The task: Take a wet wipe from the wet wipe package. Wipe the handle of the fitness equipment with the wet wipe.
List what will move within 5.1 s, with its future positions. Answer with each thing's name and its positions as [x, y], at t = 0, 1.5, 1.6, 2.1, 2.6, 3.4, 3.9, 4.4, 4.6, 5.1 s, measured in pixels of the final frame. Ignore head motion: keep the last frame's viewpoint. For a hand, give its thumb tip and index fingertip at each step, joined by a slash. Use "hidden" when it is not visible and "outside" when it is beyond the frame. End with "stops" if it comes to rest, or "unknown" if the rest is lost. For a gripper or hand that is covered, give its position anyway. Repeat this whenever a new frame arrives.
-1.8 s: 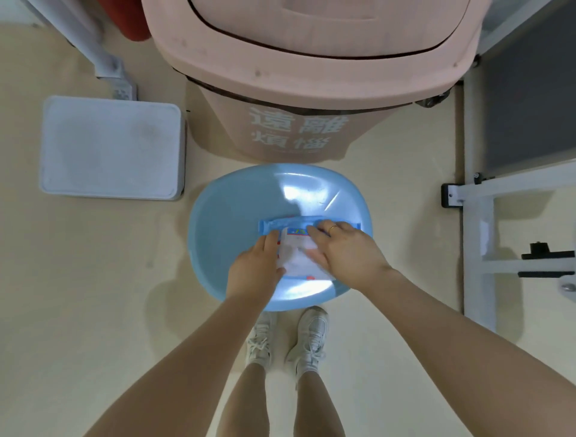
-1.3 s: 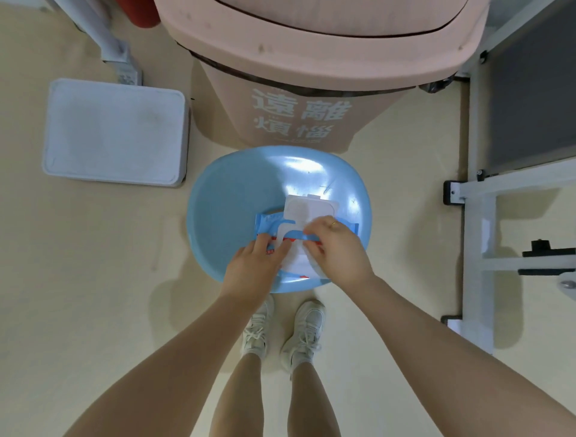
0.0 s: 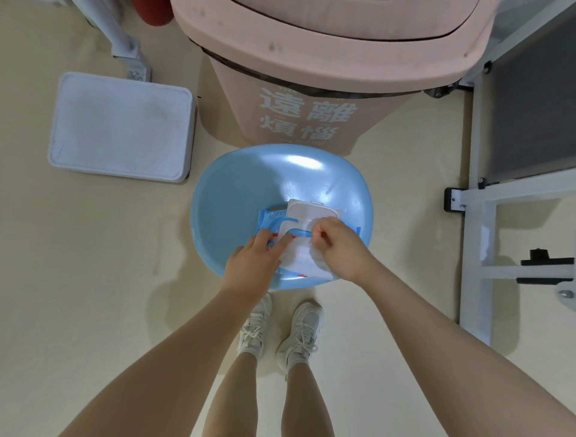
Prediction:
blue and white wet wipe package: [306, 244] outside outside hidden hidden hidden hidden hidden hidden hidden

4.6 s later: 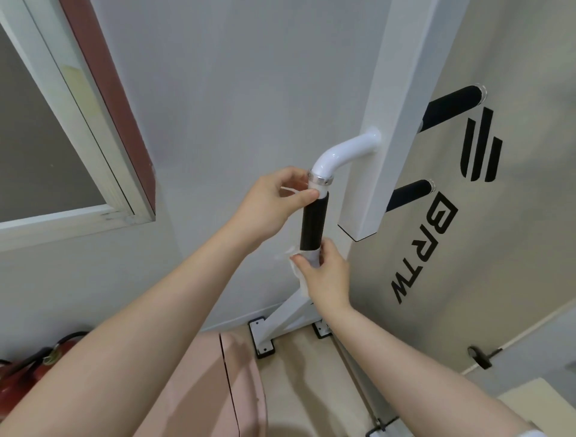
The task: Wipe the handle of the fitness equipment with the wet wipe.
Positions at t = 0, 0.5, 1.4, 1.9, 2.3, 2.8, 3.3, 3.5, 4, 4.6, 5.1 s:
white wet wipe: [306, 268] [304, 275] [307, 244] [316, 243] [325, 262] [324, 260] [320, 291] [324, 274] [333, 221] [323, 238] [297, 276]
left hand: [319, 190]/[320, 183] [319, 190]/[321, 181] [294, 200]/[312, 214] [316, 229]/[321, 211] [328, 244]/[324, 227] [329, 241]/[313, 230] [325, 278]/[311, 266] [325, 258]/[312, 246] [338, 192]/[327, 185] [325, 235]/[317, 228] [289, 202]/[300, 192]
right hand: [291, 251]/[304, 240] [296, 257]/[304, 250] [301, 236]/[303, 212] [328, 229]/[315, 197] [326, 198]/[320, 183] [309, 208]/[313, 189] [316, 241]/[314, 228] [316, 242]/[314, 228] [349, 206]/[335, 203] [320, 256]/[320, 232] [296, 262]/[300, 240]

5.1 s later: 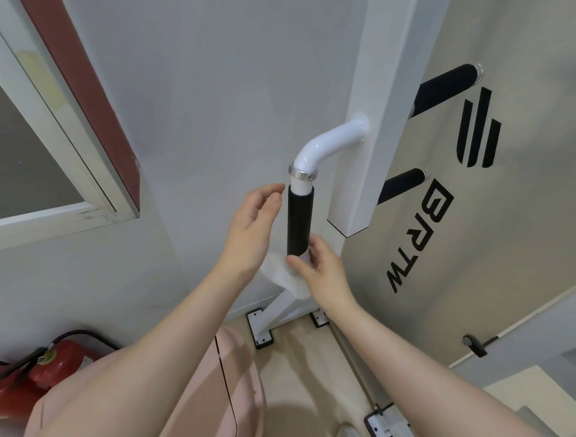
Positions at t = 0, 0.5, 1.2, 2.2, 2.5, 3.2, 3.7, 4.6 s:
white wet wipe: [287, 273] [295, 250] [303, 289] [414, 172] [394, 176] [385, 183] [374, 176] [393, 199]
left hand: [275, 196]/[287, 185] [288, 201]/[297, 197] [315, 215]/[314, 195] [361, 211]/[382, 154] [349, 204]/[374, 151] [358, 196]/[379, 154] [354, 192]/[374, 164] [368, 189]/[376, 171]
right hand: [285, 258]/[289, 235] [300, 230]/[298, 199] [290, 276]/[294, 255] [403, 190]/[381, 175] [394, 203]/[365, 181] [377, 202]/[364, 180] [376, 188]/[368, 173] [392, 192]/[394, 179]

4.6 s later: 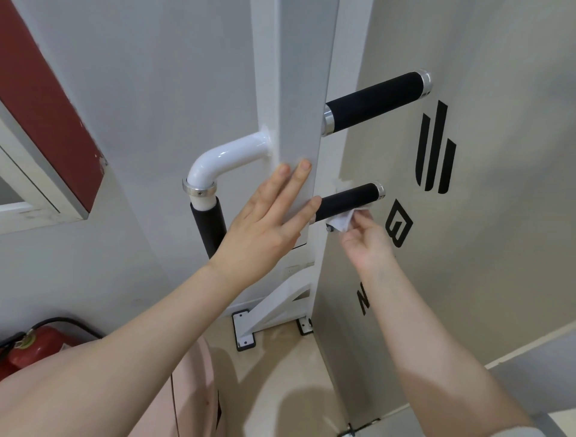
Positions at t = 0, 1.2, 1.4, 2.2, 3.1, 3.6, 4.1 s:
white wet wipe: [343, 220] hidden hidden [319, 220] [332, 188] [327, 191] [326, 218]
left hand: [296, 212]/[309, 192] [300, 226]/[307, 175] [300, 225]/[305, 174] [289, 209]/[298, 167] [292, 213]/[302, 170] [295, 218]/[303, 175] [293, 220]/[302, 176]
right hand: [343, 212]/[345, 199] [357, 207]/[337, 207] [331, 214]/[310, 212] [328, 208]/[318, 195] [346, 219]/[333, 188] [360, 204]/[332, 185] [324, 224]/[324, 201]

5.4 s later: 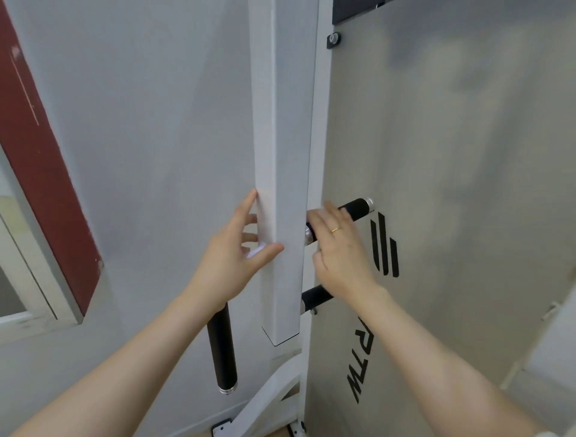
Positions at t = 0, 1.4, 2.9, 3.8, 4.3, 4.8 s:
white wet wipe: hidden [339, 232] [333, 205] hidden hidden [363, 202]
left hand: [282, 242]/[255, 184] [279, 254]/[251, 188] [278, 256]/[251, 192] [276, 257]/[251, 197] stops
right hand: [329, 244]/[310, 216] [337, 240]/[326, 221] [343, 213]/[339, 215] [336, 212]/[305, 214] [364, 202]/[333, 201] [351, 224]/[353, 202]

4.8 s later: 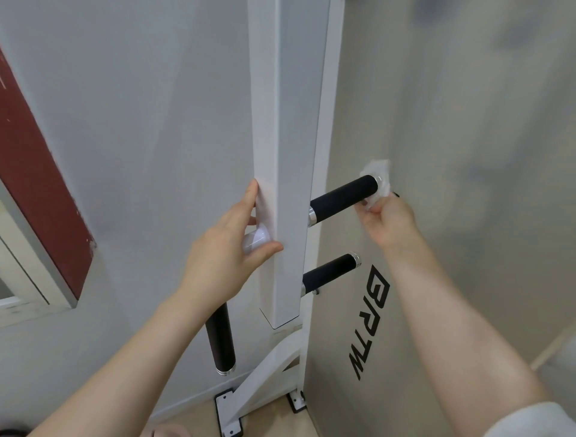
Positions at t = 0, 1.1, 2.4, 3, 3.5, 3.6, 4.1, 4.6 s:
white wet wipe: [377, 180] [359, 224] [354, 198] [334, 192] [342, 216] [368, 204] [354, 178] hidden
right hand: [363, 205]/[365, 181] [354, 205]/[351, 197] [352, 194]/[350, 181] [321, 213]/[327, 188] [334, 214]/[340, 209] [366, 200]/[370, 195] [356, 183]/[351, 170] [311, 189]/[301, 197]

